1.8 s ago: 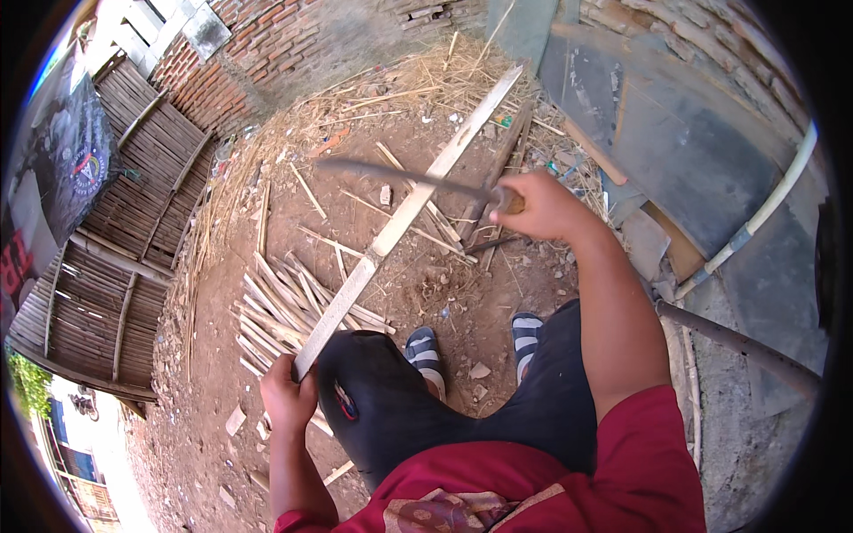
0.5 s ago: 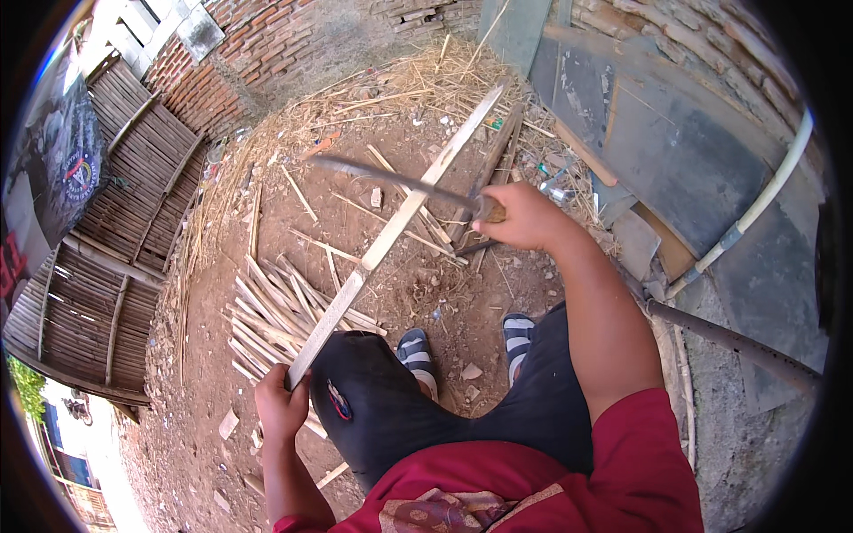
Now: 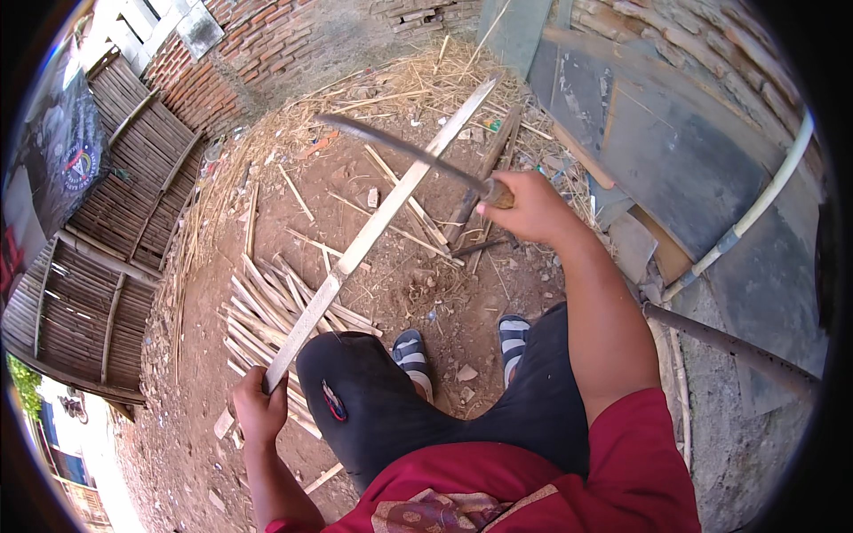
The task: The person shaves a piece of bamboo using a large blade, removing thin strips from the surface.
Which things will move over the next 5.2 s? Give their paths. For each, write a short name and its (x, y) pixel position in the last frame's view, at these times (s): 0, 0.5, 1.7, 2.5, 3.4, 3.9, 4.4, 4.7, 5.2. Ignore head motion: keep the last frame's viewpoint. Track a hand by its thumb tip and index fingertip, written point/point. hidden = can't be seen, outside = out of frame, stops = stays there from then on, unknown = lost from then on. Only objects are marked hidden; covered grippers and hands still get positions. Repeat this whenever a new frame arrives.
machete with wooden handle: (420, 155) (444, 140) (403, 181) (383, 238) (421, 163) (438, 147) (449, 141) (372, 243) (455, 123)
long flat bamboo strip: (355, 255) (356, 266) (361, 262) (364, 265) (367, 265) (366, 274) (354, 268) (353, 263) (373, 240)
left hand: (282, 373)/(267, 388) (284, 379)/(270, 391) (302, 382)/(288, 395) (305, 385)/(286, 398) (297, 375)/(278, 390) (298, 380)/(277, 396) (290, 379)/(271, 393) (290, 376)/(271, 392) (292, 348)/(271, 358)
right hand: (482, 211)/(491, 188) (493, 204)/(498, 178) (474, 223)/(483, 201) (465, 249)/(464, 222) (482, 222)/(487, 199) (496, 207)/(503, 183) (495, 204)/(502, 182) (456, 253)/(462, 228) (453, 193)/(455, 196)

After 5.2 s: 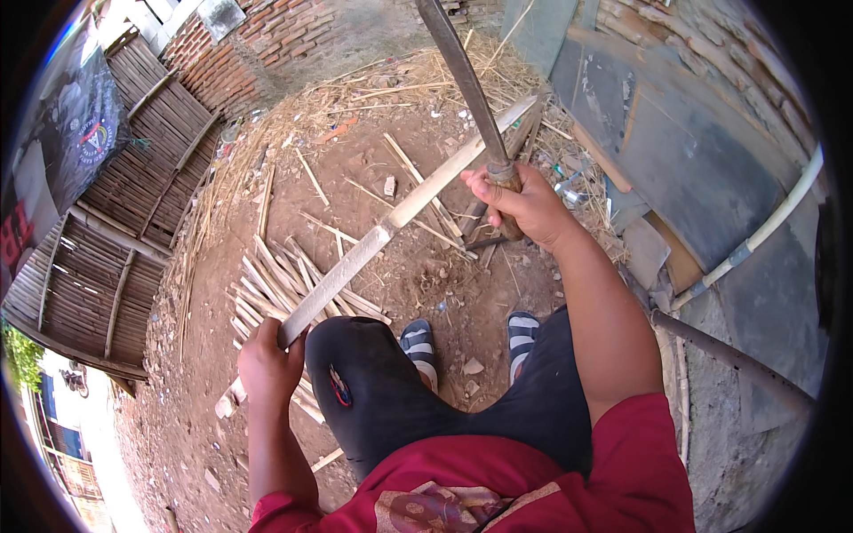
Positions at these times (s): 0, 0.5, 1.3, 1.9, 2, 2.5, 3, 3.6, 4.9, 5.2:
machete with wooden handle: (480, 113) (524, 106) (598, 123) (606, 141) (605, 141) (620, 146) (601, 152) (545, 147) (601, 114) (640, 135)
long flat bamboo strip: (391, 225) (431, 199) (466, 209) (439, 202) (436, 202) (474, 163) (456, 168) (392, 145) (517, 178) (543, 169)
left hand: (300, 330)/(279, 339) (313, 295)/(292, 285) (429, 421)/(415, 375) (206, 350)/(222, 277) (201, 347)/(215, 270) (267, 433)/(267, 386) (439, 319)/(414, 280) (321, 100)/(346, 109) (464, 273)/(437, 231) (463, 359)/(442, 316)
right hand: (475, 182)/(476, 186) (496, 162)/(488, 168) (556, 130)/(545, 140) (582, 127)/(568, 139) (579, 129)/(565, 141) (590, 130)/(579, 140) (570, 136)/(560, 150) (529, 167)/(532, 186) (541, 138)/(554, 140) (589, 122)/(593, 131)

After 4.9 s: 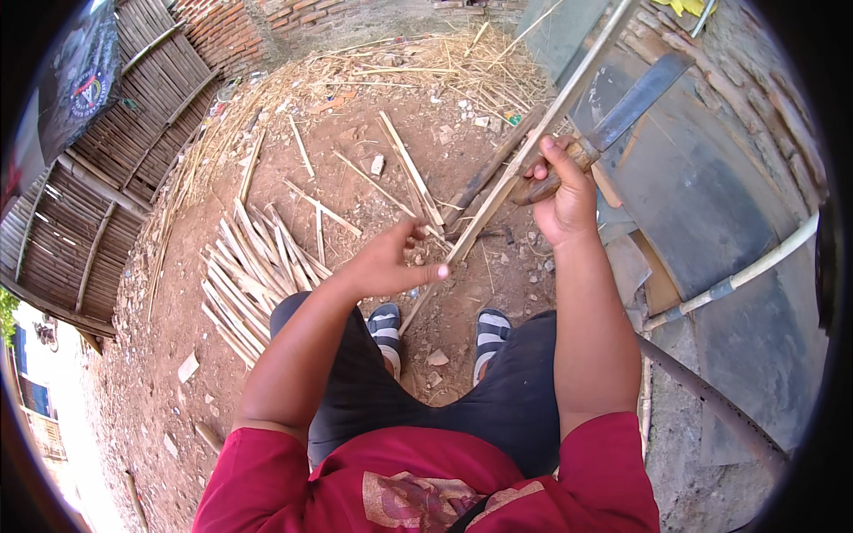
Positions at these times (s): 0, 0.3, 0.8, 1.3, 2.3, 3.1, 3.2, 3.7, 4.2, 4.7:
machete with wooden handle: (609, 129) (644, 157) (607, 163) (476, 187) (389, 232) (376, 223) (375, 226) (392, 231) (391, 232) (389, 199)
long flat bamboo strip: (512, 177) (539, 172) (484, 159) (325, 202) (326, 206) (332, 209) stops
left hand: (443, 266)/(422, 218) (431, 353)/(415, 308) (245, 248)/(260, 196) (191, 141)/(243, 130) (244, 136)/(257, 167) (251, 136)/(255, 168) (252, 135)/(253, 169) (261, 131)/(263, 164) (236, 139)/(271, 166) (244, 138)/(263, 169)
right hand: (543, 142)/(556, 146) (595, 134)/(597, 144) (559, 143)/(556, 152) (466, 218)/(487, 222) (406, 273)/(421, 257) (407, 276)/(417, 260) (408, 278)/(416, 259) (418, 286)/(431, 268) (416, 277)/(429, 261) (415, 272)/(427, 257)

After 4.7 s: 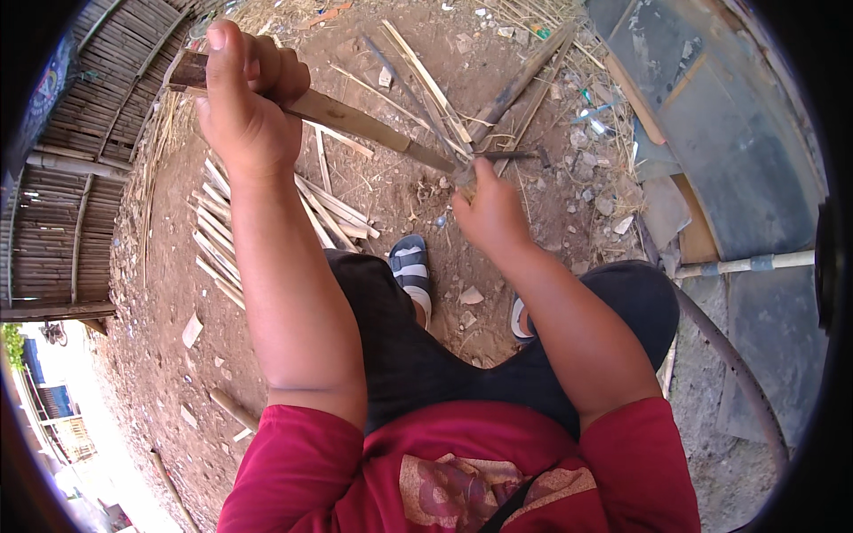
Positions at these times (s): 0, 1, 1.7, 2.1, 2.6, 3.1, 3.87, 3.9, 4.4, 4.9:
machete with wooden handle: (421, 113) (444, 155) (450, 122) (482, 216) (483, 104) (544, 56) (629, 23) (614, 15) (513, 43) (560, 41)
long flat bamboo strip: (382, 135) (383, 131) (379, 134) (390, 130) (364, 107) (429, 69) (527, 79) (519, 80) (418, 92) (423, 84)
left hand: (209, 29)/(247, 78) (227, 20)/(251, 76) (224, 25)/(243, 79) (238, 22)/(251, 79) (67, 153)/(134, 154) (34, 329)/(40, 272) (442, 110)/(402, 45) (443, 118)/(410, 67) (354, 138)/(326, 155) (357, 139)/(335, 155)
right hand: (459, 205)/(471, 185) (468, 210)/(478, 198) (464, 191)/(475, 176) (485, 230)/(493, 219) (452, 149)/(462, 147) (484, 84)/(502, 90) (555, 83)/(573, 85) (550, 85)/(567, 86) (565, 114)/(579, 90) (597, 113)/(612, 96)

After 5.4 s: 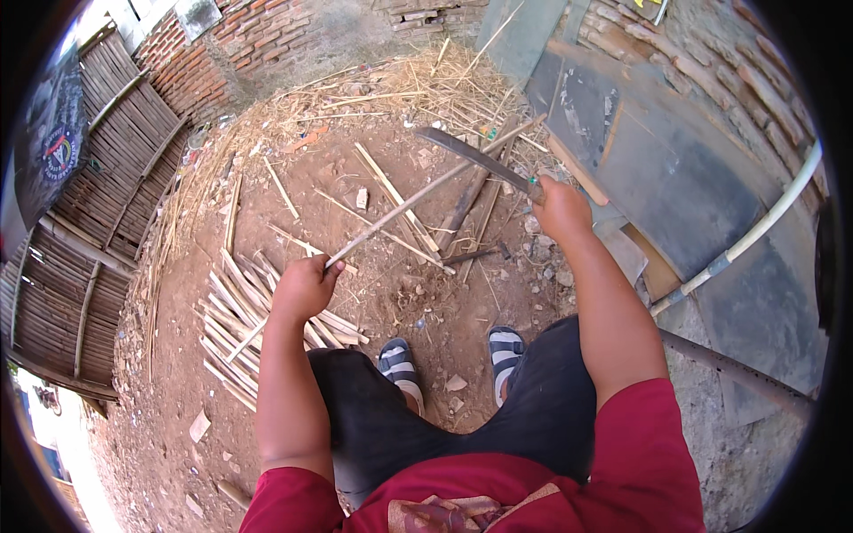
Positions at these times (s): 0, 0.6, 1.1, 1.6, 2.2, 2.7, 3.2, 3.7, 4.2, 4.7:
machete with wooden handle: (485, 161) (451, 182) (464, 177) (446, 164) (440, 174) (402, 201) (395, 190) (422, 202) (432, 222) (422, 219)
long flat bamboo strip: (380, 224) (337, 253) (317, 298) (301, 324) (291, 338) (289, 343) (290, 345) (317, 335) (312, 301) (307, 238)
left hand: (340, 264)/(324, 277) (298, 296)/(285, 307) (271, 364)/(260, 375) (270, 389)/(263, 396) (261, 400)/(261, 412) (262, 407)/(266, 423) (268, 391)/(275, 399) (263, 375)/(243, 354) (326, 371)/(325, 373) (133, 232)/(149, 217)
right hand: (530, 210)/(537, 194) (505, 224)/(514, 208) (517, 218)/(524, 202) (502, 216)/(505, 198) (503, 221)/(500, 202) (487, 226)/(485, 211) (436, 266)/(434, 253) (384, 234)/(390, 233) (400, 231)/(402, 235) (395, 224)/(394, 227)

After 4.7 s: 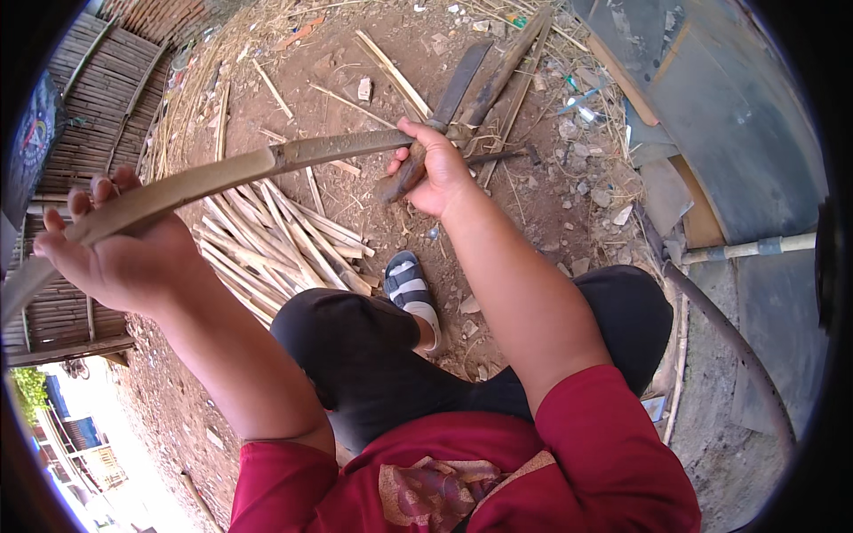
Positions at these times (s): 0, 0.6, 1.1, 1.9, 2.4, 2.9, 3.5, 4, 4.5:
machete with wooden handle: (440, 117) (480, 186) (458, 160) (442, 166) (450, 166) (448, 156) (441, 203) (443, 206) (446, 145)
long flat bamboo strip: (272, 160) (281, 161) (293, 157) (303, 156) (307, 154) (318, 153) stops
left hand: (45, 243)/(69, 202) (170, 113)/(198, 127) (186, 102)/(219, 116) (183, 103)/(217, 114) (173, 108)/(203, 114) (181, 111)/(211, 116) (182, 111)/(205, 118) (188, 104)/(212, 112) (197, 100)/(228, 113)
right hand: (403, 123)/(403, 127) (458, 202)/(464, 214) (451, 195)/(467, 184) (440, 200)/(454, 196) (443, 199)/(456, 200) (439, 199)/(458, 189) (448, 238)/(458, 236) (450, 230)/(460, 224) (443, 196)/(453, 190)

